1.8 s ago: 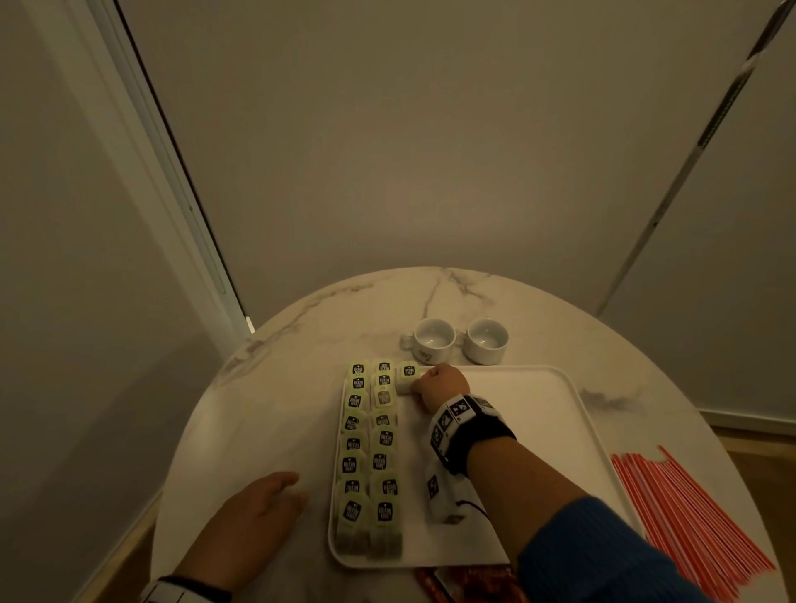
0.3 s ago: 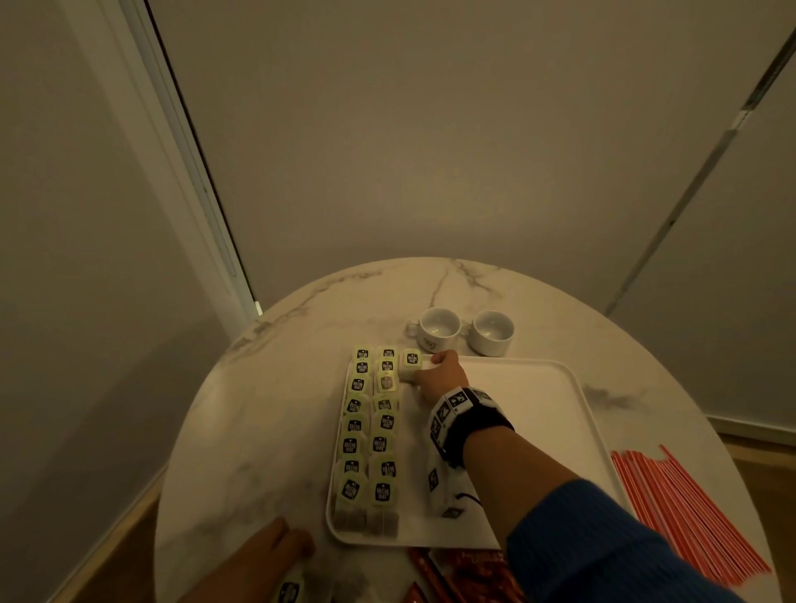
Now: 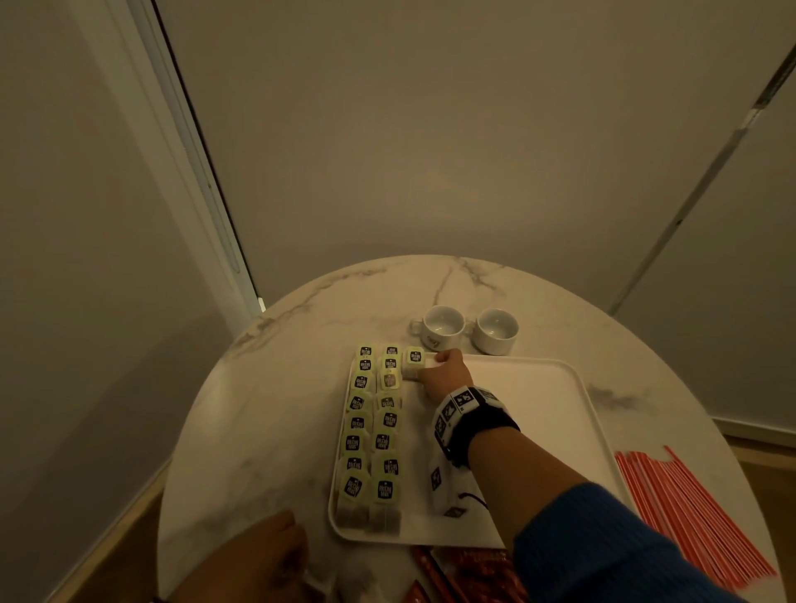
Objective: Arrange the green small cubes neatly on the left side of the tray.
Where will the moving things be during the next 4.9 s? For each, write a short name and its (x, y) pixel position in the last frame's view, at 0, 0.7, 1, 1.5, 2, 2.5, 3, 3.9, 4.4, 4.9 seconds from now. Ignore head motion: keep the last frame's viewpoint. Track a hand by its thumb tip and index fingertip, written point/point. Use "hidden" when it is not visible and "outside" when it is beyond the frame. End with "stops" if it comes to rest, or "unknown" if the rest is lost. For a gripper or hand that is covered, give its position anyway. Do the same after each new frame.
tea bag with green tag: (316, 582) (361, 396) (374, 388) (383, 388) (414, 363) (394, 357) (415, 358) (412, 372) stops
left hand: (282, 601)/(282, 569) (350, 388)/(365, 373) (359, 387)/(378, 367) (383, 377)/(376, 342) (348, 367)/(340, 332) (385, 342)/(390, 345) (394, 340)/(382, 310) (345, 394)/(348, 376) (335, 471)/(339, 456) outside/(303, 583)
right hand: (415, 370)/(436, 357) (388, 388)/(395, 386) (388, 408)/(398, 392) (393, 404)/(400, 395) (426, 374)/(434, 373) (399, 364)/(405, 359) (420, 376)/(439, 365) (428, 376)/(422, 379) (421, 387)/(422, 390) (351, 490)/(355, 484)

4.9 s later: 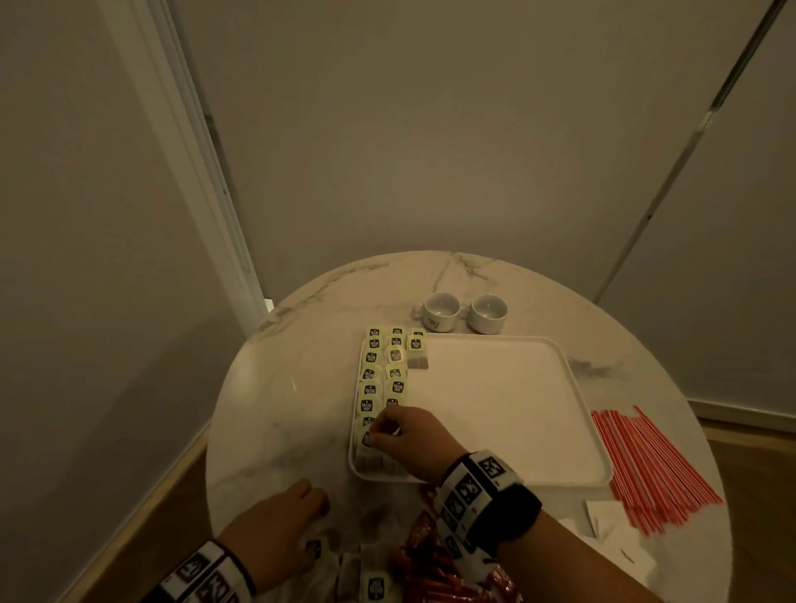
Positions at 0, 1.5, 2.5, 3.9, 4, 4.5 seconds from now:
tea bag with green tag: (318, 559) (406, 361) (419, 358) stops
left hand: (328, 549)/(332, 512) (407, 359)/(407, 373) (406, 343)/(405, 334) (360, 392)/(364, 389) (367, 428)/(367, 418) (377, 497)/(366, 458)
right hand: (370, 435)/(372, 432) (407, 389)/(410, 381) (425, 377)/(433, 362) (425, 369)/(436, 370) (428, 369)/(439, 369) (408, 413)/(410, 415)

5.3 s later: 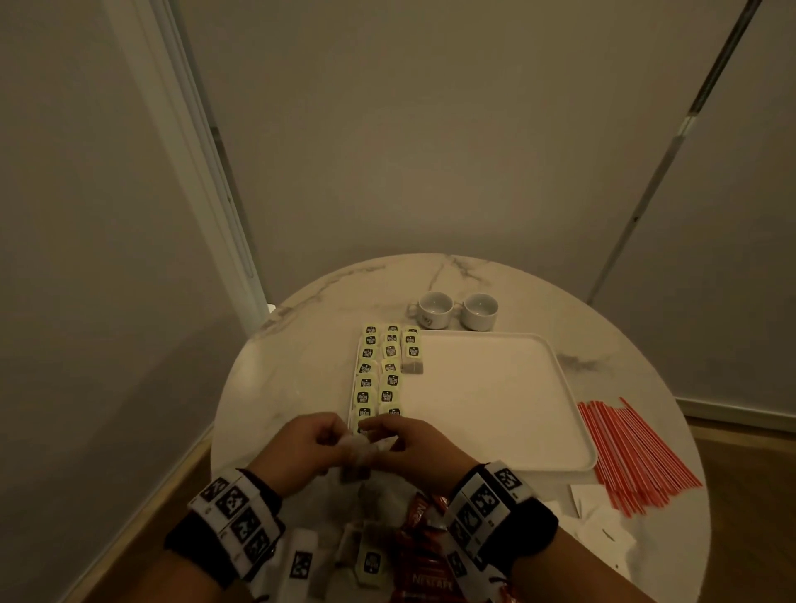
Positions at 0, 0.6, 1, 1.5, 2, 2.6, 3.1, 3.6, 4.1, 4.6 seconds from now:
tea bag with green tag: (357, 453) (365, 364) (383, 361) (392, 340) (390, 331) (388, 371) (385, 379) (386, 365) (392, 356) (400, 365)
left hand: (353, 452)/(346, 448) (355, 350)/(350, 356) (379, 349)/(384, 352) (375, 321)/(393, 324) (376, 318)/(389, 314) (371, 350)/(383, 358) (376, 357)/(388, 363) (374, 351)/(388, 351) (381, 346)/(393, 347) (390, 353)/(394, 360)
right hand: (361, 457)/(357, 426) (373, 431)/(360, 439) (389, 400)/(395, 378) (400, 370)/(398, 363) (405, 376)/(395, 382) (388, 336)/(395, 342) (382, 354)/(374, 353) (395, 362)/(387, 350) (396, 367)/(399, 369) (405, 344)/(409, 349)

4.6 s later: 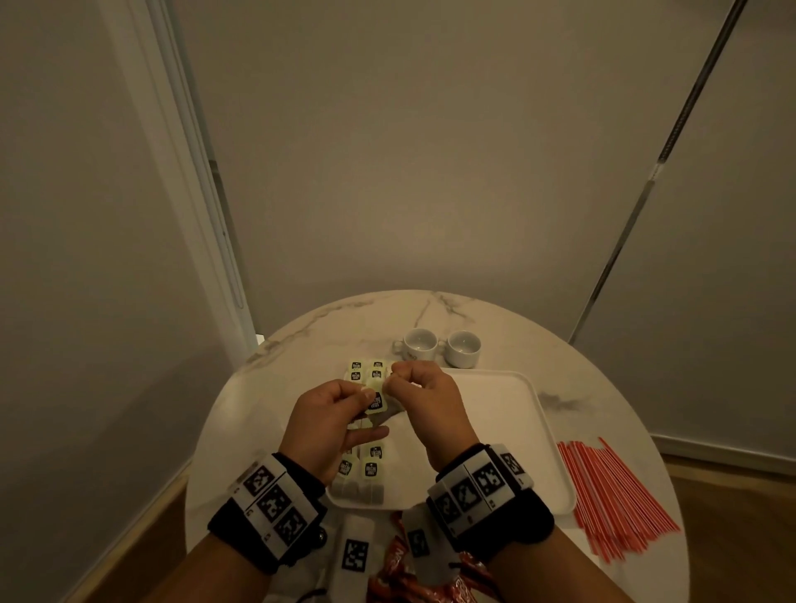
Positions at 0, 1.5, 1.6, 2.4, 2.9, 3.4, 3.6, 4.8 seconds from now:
tea bag with green tag: (379, 405) (393, 395) (394, 401) (395, 395) (394, 399) (394, 407) stops
left hand: (370, 392)/(374, 399) (391, 399)/(396, 395) (391, 410)/(397, 409) (373, 441)/(370, 430) (362, 443)/(362, 432) (362, 527)/(353, 501) (361, 533)/(371, 519) (379, 423)/(392, 430)
right hand: (384, 384)/(389, 389) (397, 383)/(398, 380) (400, 392)/(402, 389) (400, 400)/(400, 394) (410, 393)/(413, 395) (408, 446)/(407, 452) (400, 471)/(398, 475) (400, 435)/(403, 440)

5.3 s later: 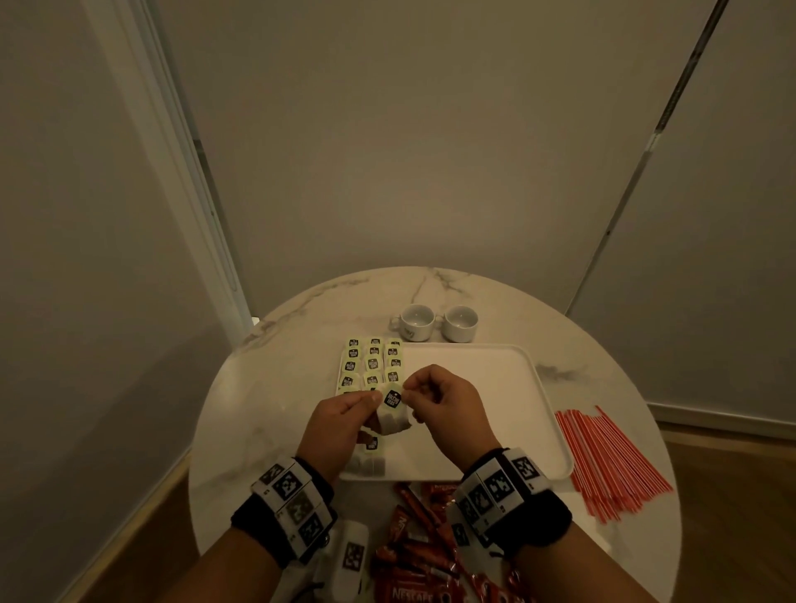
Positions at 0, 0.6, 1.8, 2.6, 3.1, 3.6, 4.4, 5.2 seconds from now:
tea bag with green tag: (393, 409) (386, 406) (377, 404) (380, 417) (365, 361) (363, 365) (400, 418) (377, 396)
left hand: (376, 392)/(389, 397) (380, 389)/(391, 391) (405, 396)/(404, 414) (384, 410)/(382, 417) (375, 363)/(371, 378) (363, 350)/(364, 360) (406, 402)/(407, 413) (367, 384)/(393, 383)
right hand: (405, 393)/(406, 392) (411, 389)/(394, 379) (414, 382)/(409, 379) (417, 327)/(407, 322) (377, 394)/(366, 388) (387, 420)/(379, 407) (391, 357)/(386, 350) (385, 406)/(386, 409)

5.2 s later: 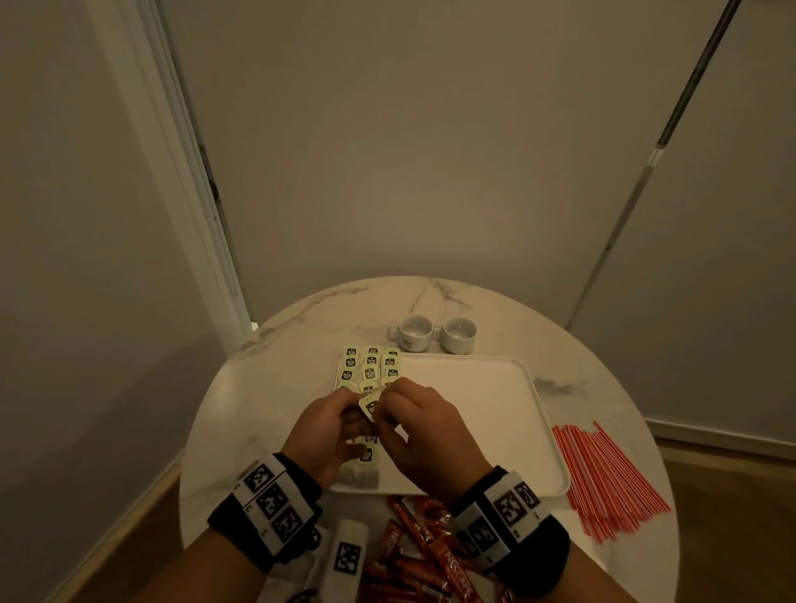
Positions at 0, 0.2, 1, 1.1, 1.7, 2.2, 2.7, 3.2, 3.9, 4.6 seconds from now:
tea bag with green tag: (372, 408) (371, 415) (381, 414) (386, 412) (391, 413) (394, 418) (392, 422) (374, 397) (397, 405) (390, 407)
left hand: (362, 395)/(388, 395) (372, 399)/(390, 402) (373, 393)/(388, 410) (375, 392)/(392, 408) (373, 398)/(393, 405) (381, 399)/(397, 414) (384, 397)/(399, 410) (373, 377)/(381, 385) (344, 387)/(349, 390) (329, 416)/(335, 415)
right hand: (379, 418)/(380, 421) (377, 421)/(374, 418) (392, 403)/(388, 395) (401, 397)/(393, 385) (402, 402)/(400, 386) (397, 400)/(395, 390) (391, 400)/(397, 385) (392, 414)/(392, 405) (407, 421)/(415, 414) (397, 422)/(403, 415)

